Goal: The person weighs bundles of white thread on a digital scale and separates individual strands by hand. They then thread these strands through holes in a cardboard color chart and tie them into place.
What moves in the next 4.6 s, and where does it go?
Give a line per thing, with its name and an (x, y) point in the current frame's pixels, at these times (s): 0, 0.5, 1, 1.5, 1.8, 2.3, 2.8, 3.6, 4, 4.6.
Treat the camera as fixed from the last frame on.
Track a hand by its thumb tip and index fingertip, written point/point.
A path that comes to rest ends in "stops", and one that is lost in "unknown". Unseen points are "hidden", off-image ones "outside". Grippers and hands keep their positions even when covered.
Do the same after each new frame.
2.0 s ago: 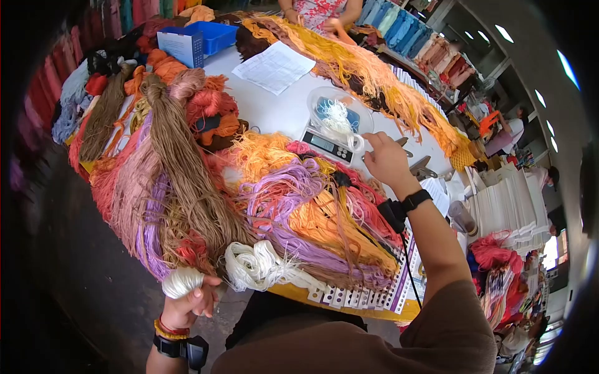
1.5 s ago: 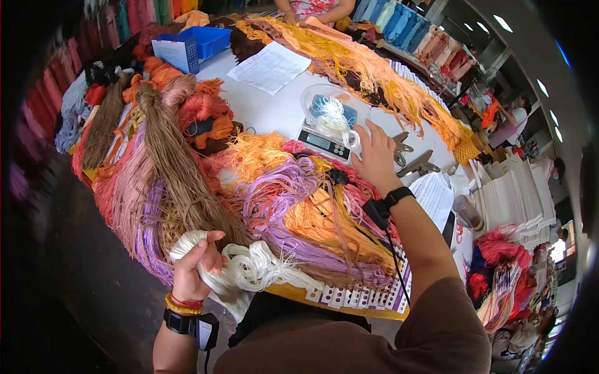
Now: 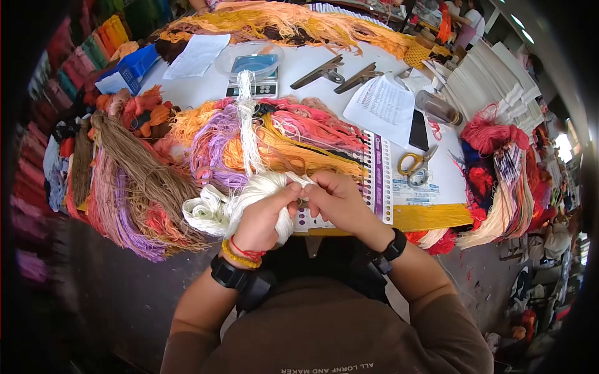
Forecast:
large white thread skein: (262, 192) (282, 192) (279, 192) (222, 228) (192, 248) (228, 231) (248, 210) (258, 238) (268, 210) (186, 253)
small white thread bundle: (247, 126) (258, 129) (258, 128) (278, 162) (280, 145) (267, 142) (271, 145) (281, 127) (279, 128) (299, 141)
left hand: (295, 184)/(302, 189) (305, 179)/(309, 190) (304, 184)/(308, 182) (199, 200)/(203, 206) (174, 221)/(185, 221) (227, 203)/(241, 196) (269, 195)/(281, 193) (245, 197)/(253, 203) (288, 205)/(294, 211) (137, 225)/(141, 230)
right hand: (307, 190)/(305, 199) (318, 189)/(316, 199) (321, 184)/(321, 192) (366, 152)/(361, 147) (380, 142)/(377, 140) (314, 183)/(319, 178) (300, 190)/(296, 198) (322, 175)/(332, 184) (307, 222)/(308, 209) (418, 144)/(414, 151)

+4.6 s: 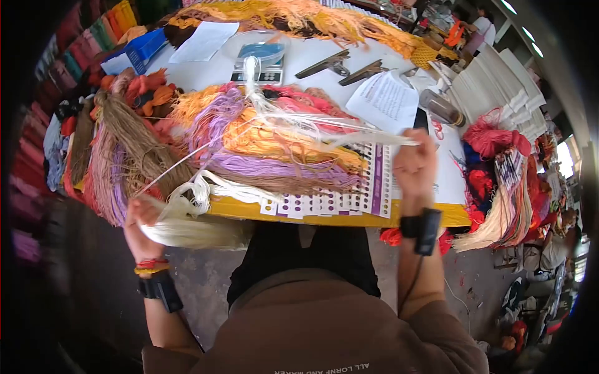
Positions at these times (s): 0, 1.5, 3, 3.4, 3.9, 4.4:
large white thread skein: (178, 232) (263, 211) (222, 193) (224, 198) (234, 205) (245, 212)
small white thread bundle: (299, 123) (355, 196) (295, 202) (288, 201) stops
left hand: (131, 201)/(134, 205) (288, 195)/(293, 203) (242, 189)/(247, 203) (252, 197)/(252, 209) (254, 204)/(263, 206) (254, 193)/(267, 200)
right hand: (419, 135)/(415, 142) (302, 206)/(305, 203) (321, 209)/(323, 198) (321, 208)/(319, 198) (319, 208)/(318, 197) (317, 197)/(323, 200)

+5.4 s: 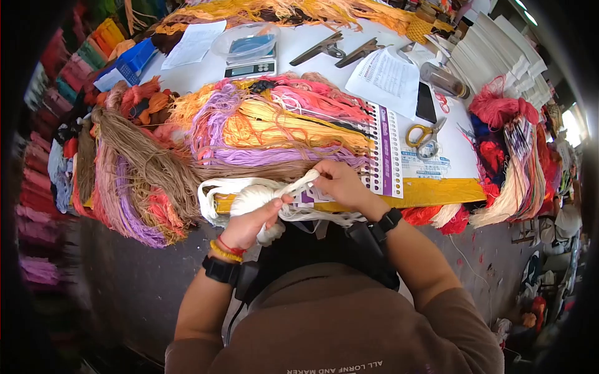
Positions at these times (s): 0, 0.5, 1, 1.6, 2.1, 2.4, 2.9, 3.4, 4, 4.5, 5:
large white thread skein: (255, 201) (186, 235) (248, 183) (247, 182) (174, 203) (189, 223) (204, 216) (215, 203) (205, 212) (156, 281) (123, 292)
small white thread bundle: (299, 184) (233, 190) (303, 188) (312, 183) (255, 183) (217, 170) stops
small white thread bundle: hidden hidden hidden hidden hidden hidden hidden hidden hidden (297, 99) (385, 73)
left hand: (281, 199)/(292, 203) (145, 201)/(151, 202) (275, 177)/(281, 185) (279, 182)/(272, 184) (173, 172)/(191, 173) (190, 200)/(214, 196) (197, 190)/(231, 176) (239, 202)/(245, 185) (221, 212)/(226, 210) (78, 293)/(83, 296) (102, 269)/(107, 268)
right hand: (312, 184)/(310, 179) (307, 185)/(311, 180) (307, 192)/(304, 186) (319, 183)/(324, 182) (300, 195)/(300, 185) (226, 236)/(223, 230) (237, 199)/(237, 194) (244, 201)/(252, 204) (242, 208)/(251, 213) (401, 3)/(411, 14) outside

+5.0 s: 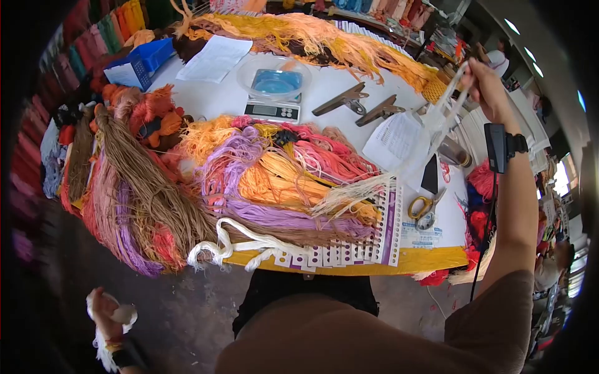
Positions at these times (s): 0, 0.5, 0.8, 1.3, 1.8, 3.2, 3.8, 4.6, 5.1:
large white thread skein: (114, 318) (176, 253) (172, 249) (165, 213) (177, 220) (188, 229) (190, 224) (155, 240) (215, 249)
small white thread bundle: (412, 159) (330, 7) (276, 11) (256, 75) (254, 79) (254, 79) (254, 79) (247, 75) (188, 170)
left hand: (93, 292)/(98, 290) (195, 248)/(203, 253) (190, 244)/(203, 246) (173, 196)/(184, 201) (187, 195)/(204, 189) (215, 205)/(223, 200) (203, 207)/(211, 204) (177, 233)/(184, 225) (261, 264)/(266, 224)

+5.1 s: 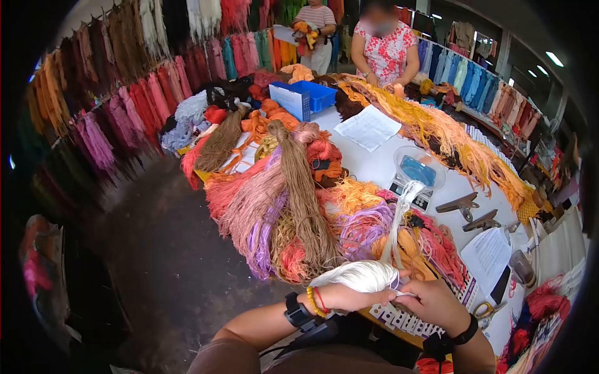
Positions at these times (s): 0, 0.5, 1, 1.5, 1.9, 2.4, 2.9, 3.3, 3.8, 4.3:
large white thread skein: (363, 276) (277, 285) (388, 311) (388, 308) (389, 305) (390, 307) (389, 305) (371, 295) (378, 302) (394, 317)
small white thread bundle: (398, 220) (457, 308) (482, 359) (471, 354) (472, 354) (475, 350) (478, 355) (413, 320) (417, 322) (425, 323)
left hand: (394, 296)/(406, 273) (279, 255)/(285, 245) (411, 315)/(409, 319) (412, 324)/(405, 331) (411, 318)/(409, 324) (410, 321)/(412, 323) (408, 318)/(400, 322) (389, 311)/(389, 304) (400, 311)/(396, 316) (411, 311)/(416, 318)
right hand: (402, 303)/(403, 295) (531, 303)/(530, 300) (439, 327)/(437, 325) (415, 325)/(416, 323) (417, 324)/(419, 322) (412, 326)/(422, 323) (420, 328)/(422, 321) (420, 329)/(421, 320) (421, 325)/(421, 320) (423, 324)/(421, 322)

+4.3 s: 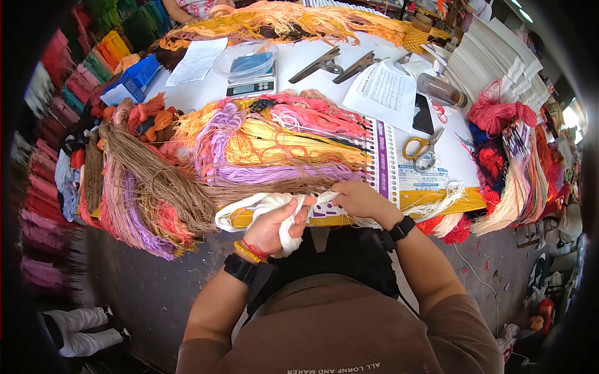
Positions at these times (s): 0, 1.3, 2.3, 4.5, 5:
large white thread skein: (279, 213) (209, 226) (269, 195) hidden hidden
small white thread bundle: (318, 199) (269, 206) (323, 193) hidden hidden
left hand: (291, 196)/(311, 199) (206, 210)/(218, 213) (308, 197)/(300, 202) unknown
right hand: (336, 199)/(336, 198) (322, 199)/(324, 196) (327, 199)/(329, 196) unknown

